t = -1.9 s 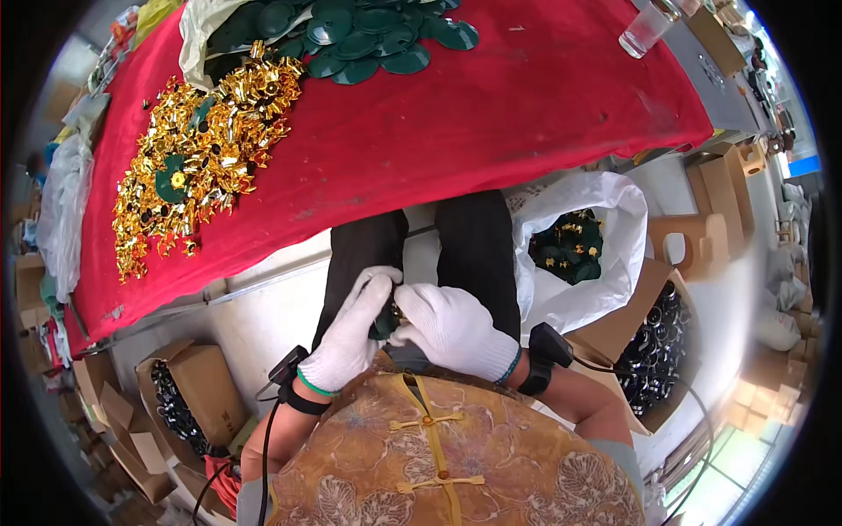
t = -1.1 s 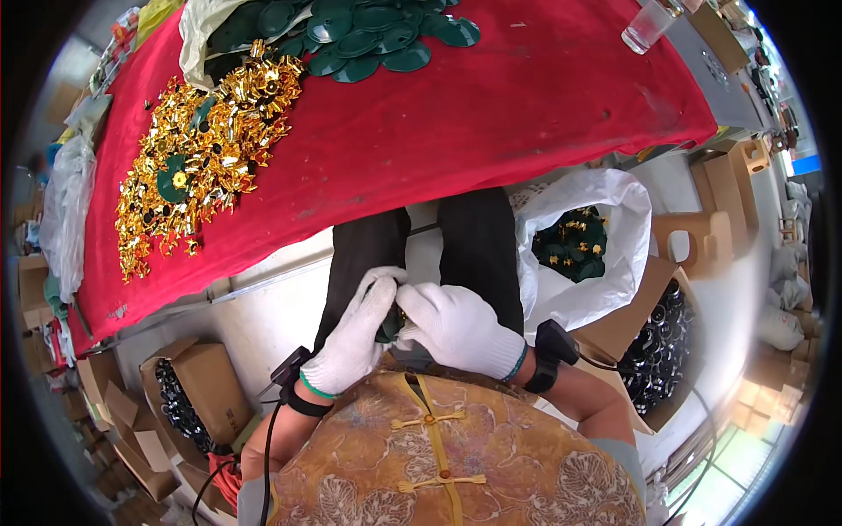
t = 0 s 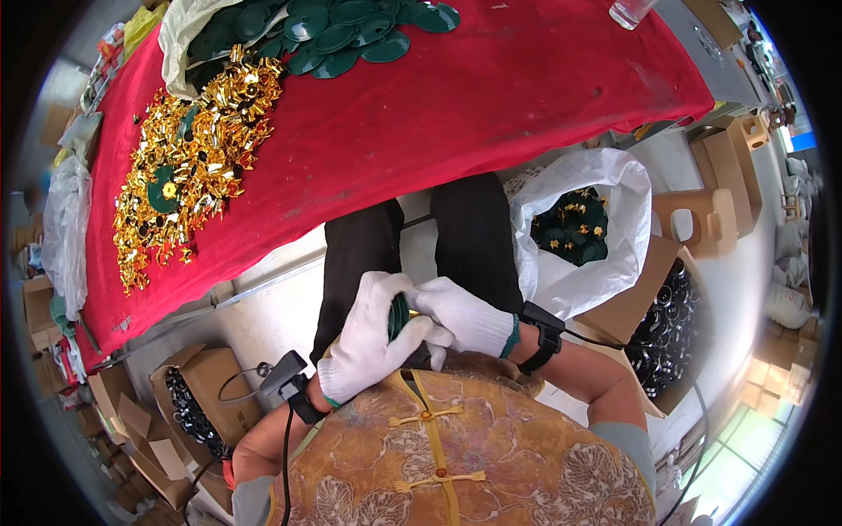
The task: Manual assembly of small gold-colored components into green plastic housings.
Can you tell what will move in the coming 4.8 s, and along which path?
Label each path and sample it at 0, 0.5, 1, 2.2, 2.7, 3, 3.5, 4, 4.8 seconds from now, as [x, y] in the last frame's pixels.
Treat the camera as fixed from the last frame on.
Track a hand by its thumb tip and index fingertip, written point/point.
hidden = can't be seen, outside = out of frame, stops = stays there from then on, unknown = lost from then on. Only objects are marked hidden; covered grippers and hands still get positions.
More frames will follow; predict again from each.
stack of green plastic discs: [397, 316] [378, 303] [382, 320] [387, 303] [394, 311] [385, 315] [402, 306] [386, 302] [344, 276]
small gold component: [413, 314] [405, 314] [397, 314] hidden hidden [394, 306] hidden hidden hidden
left hand: [415, 317]/[407, 287] [397, 302]/[399, 283] [383, 295]/[397, 288] [403, 303]/[402, 285] [410, 308]/[403, 284] [386, 286]/[398, 277] [422, 308]/[409, 280] [374, 263]/[394, 266] [294, 254]/[350, 224]
right hand: [407, 293]/[407, 323] [396, 307]/[400, 313] [397, 324]/[403, 298] [402, 294]/[405, 312] [404, 289]/[402, 310] [398, 315]/[407, 296] [417, 294]/[414, 309] [489, 130]/[491, 94] [348, 245]/[333, 245]

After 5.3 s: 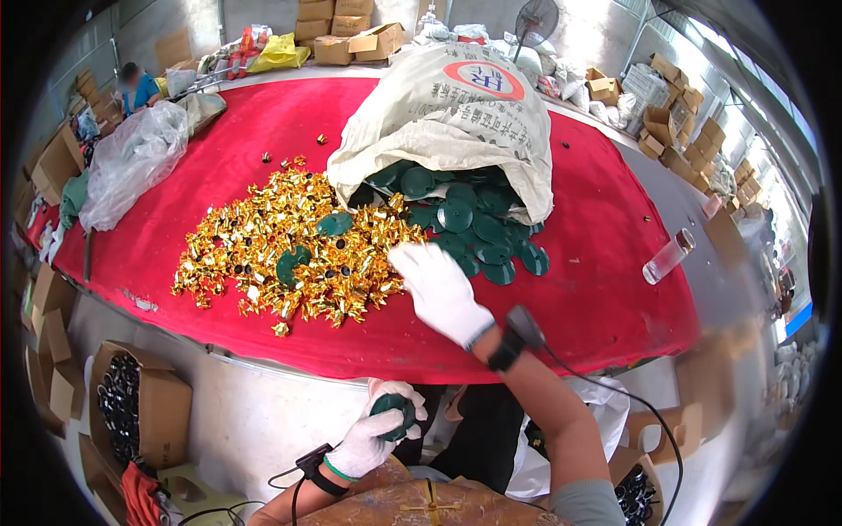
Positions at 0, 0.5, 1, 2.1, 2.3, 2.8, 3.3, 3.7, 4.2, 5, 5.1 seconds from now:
stack of green plastic discs: [392, 416] [398, 429] [411, 426] [409, 427] [408, 427] [417, 445] [411, 426] [415, 440] [412, 441] [418, 447] [416, 430]
small gold component: hidden [439, 264] [432, 426] [428, 438] [428, 438] [433, 439] [432, 442] stops
left hand: [394, 410]/[407, 392] [386, 403]/[410, 404] [392, 390]/[425, 401] [420, 412]/[429, 414] [425, 416]/[429, 415] [422, 409]/[435, 419] [431, 420]/[434, 421] [414, 409]/[434, 422] [412, 407]/[434, 421] [425, 425]/[434, 423] [433, 428]/[434, 423]
right hand: [407, 289]/[393, 264] [442, 271]/[434, 259] [441, 422]/[432, 415] [434, 436]/[426, 430] [439, 434]/[427, 429] [439, 434]/[429, 432] [439, 442]/[433, 437] [440, 435]/[431, 425] [430, 455]/[428, 436] [421, 455]/[431, 439] [430, 444]/[432, 448]

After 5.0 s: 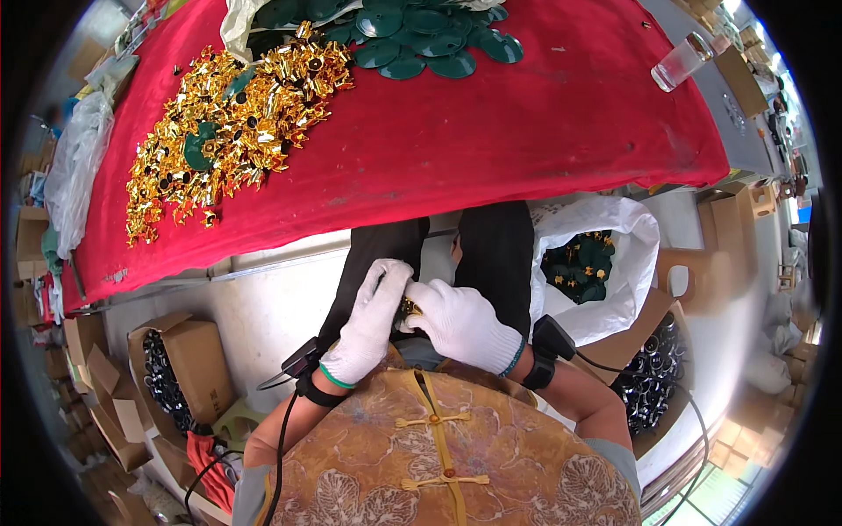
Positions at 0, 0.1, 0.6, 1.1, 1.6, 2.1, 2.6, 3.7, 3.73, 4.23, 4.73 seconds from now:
stack of green plastic discs: [399, 312] [390, 290] [398, 310] [392, 308] [395, 311] [395, 318] [399, 320] [400, 309] [400, 310] [398, 305] [399, 302]
small gold component: [410, 308] [412, 306] [417, 296] [411, 306] [414, 306] [409, 301] [416, 296] [426, 303] stops
left hand: [401, 281]/[412, 275] [409, 283]/[412, 275] [395, 273]/[417, 283] [382, 263]/[406, 275] [391, 269]/[416, 276] [397, 271]/[422, 280] [401, 277]/[423, 280] [406, 276]/[417, 275] [407, 277]/[418, 275] [415, 280]/[421, 283] [418, 280]/[422, 284]
right hand: [405, 322]/[414, 297] [411, 306]/[417, 310] [418, 306]/[418, 286] [411, 317]/[406, 290] [398, 328]/[404, 277] [411, 316]/[407, 284] [412, 310]/[411, 281] [435, 309]/[419, 292] stops

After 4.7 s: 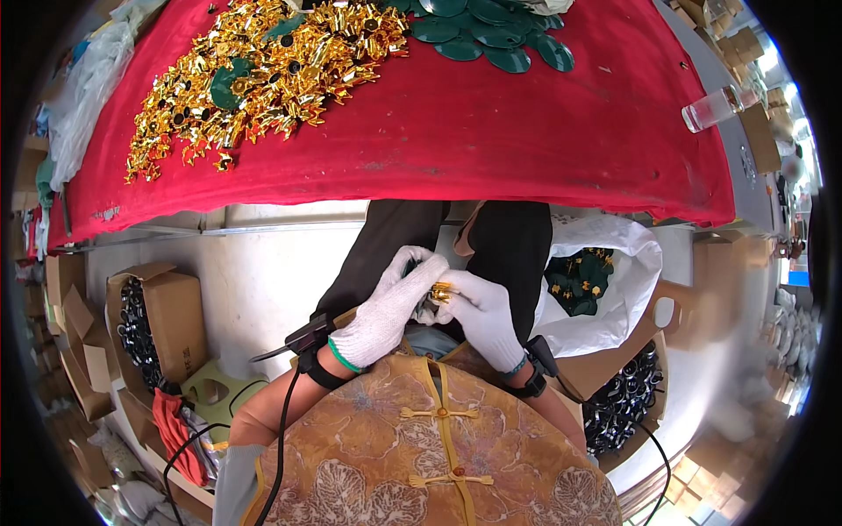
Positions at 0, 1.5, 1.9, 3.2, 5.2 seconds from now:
stack of green plastic discs: [414, 283] [410, 279] [396, 288] hidden [363, 259]
small gold component: [441, 292] [422, 280] hidden hidden [394, 280]
left hand: [439, 263]/[440, 268] [427, 273]/[430, 259] [422, 295]/[422, 274] [417, 254]/[419, 249] [383, 257]/[394, 254]
right hand: [445, 299]/[433, 280] [423, 293]/[433, 277] [413, 285]/[411, 293] [406, 290]/[414, 269] [396, 295]/[401, 273]

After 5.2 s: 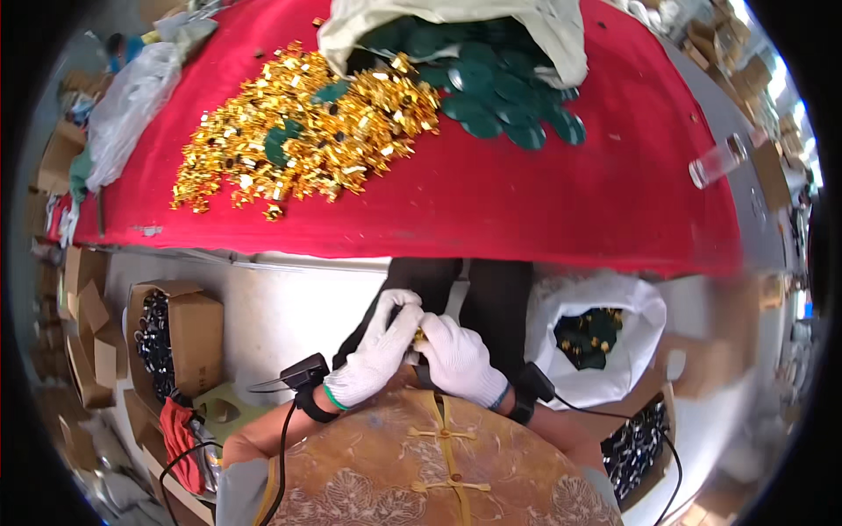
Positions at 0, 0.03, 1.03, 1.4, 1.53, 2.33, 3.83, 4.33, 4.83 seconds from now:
stack of green plastic discs: [395, 316] [396, 319] [412, 342] [407, 337] [418, 351] [413, 319] [408, 340] [399, 338] [407, 342]
small gold component: [420, 335] [422, 335] hidden hidden hidden [491, 340] hidden hidden hidden
small gold component: hidden hidden hidden hidden hidden hidden [435, 147] [446, 171] [446, 171]
left hand: [412, 315]/[422, 313] [413, 317]/[422, 312] [427, 347]/[428, 325] [421, 342]/[424, 324] [429, 348]/[435, 329] [431, 312]/[438, 308] [409, 304]/[419, 303] [403, 305]/[411, 305] [410, 307]/[418, 307]
right hand: [420, 348]/[426, 330] [419, 346]/[424, 331] [424, 341]/[421, 343] [420, 341]/[415, 348] [432, 339]/[428, 357] [493, 348]/[497, 345] [439, 160]/[440, 125] [478, 155]/[492, 132] [506, 145]/[522, 128]

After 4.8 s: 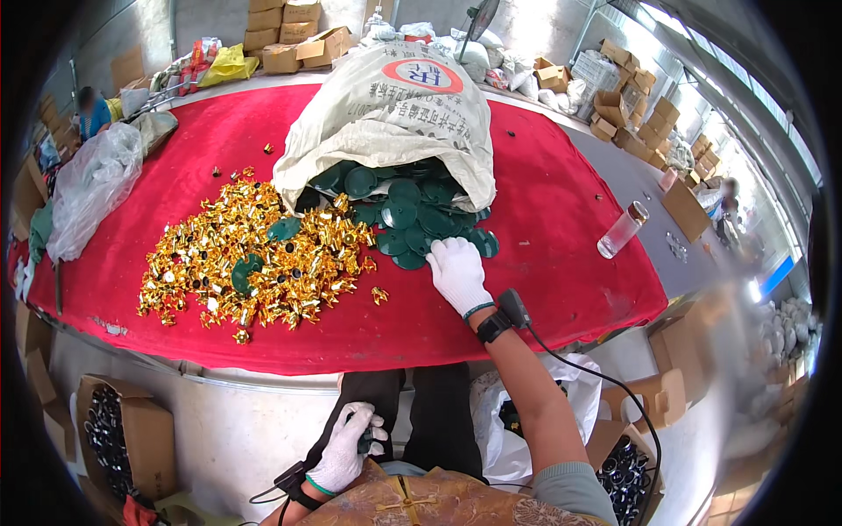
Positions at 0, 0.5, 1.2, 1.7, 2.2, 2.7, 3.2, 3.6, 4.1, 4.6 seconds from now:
stack of green plastic discs: [366, 441] [363, 439] [372, 429] [372, 436] [371, 440] [365, 422] [362, 423] [359, 422] [357, 429] [351, 426]
handful of green plastic discs: [447, 238] [438, 231] [424, 304] [441, 302] [427, 321] [369, 416] hidden hidden hidden hidden
left hand: [363, 410]/[369, 410] [356, 409]/[367, 409] [364, 401]/[379, 400] [368, 408]/[378, 406] [367, 411]/[377, 410] [339, 390]/[372, 387] [345, 393]/[366, 382] [354, 409]/[365, 384] [361, 424]/[375, 399] [343, 422]/[357, 402]
right hand: [427, 263]/[439, 246] [423, 246]/[428, 231] [425, 320]/[426, 299] [449, 295]/[442, 282] [426, 316]/[431, 297] [377, 421]/[367, 405] [381, 443]/[376, 426] [373, 453]/[368, 416] [364, 456]/[356, 407] [371, 307]/[381, 293]

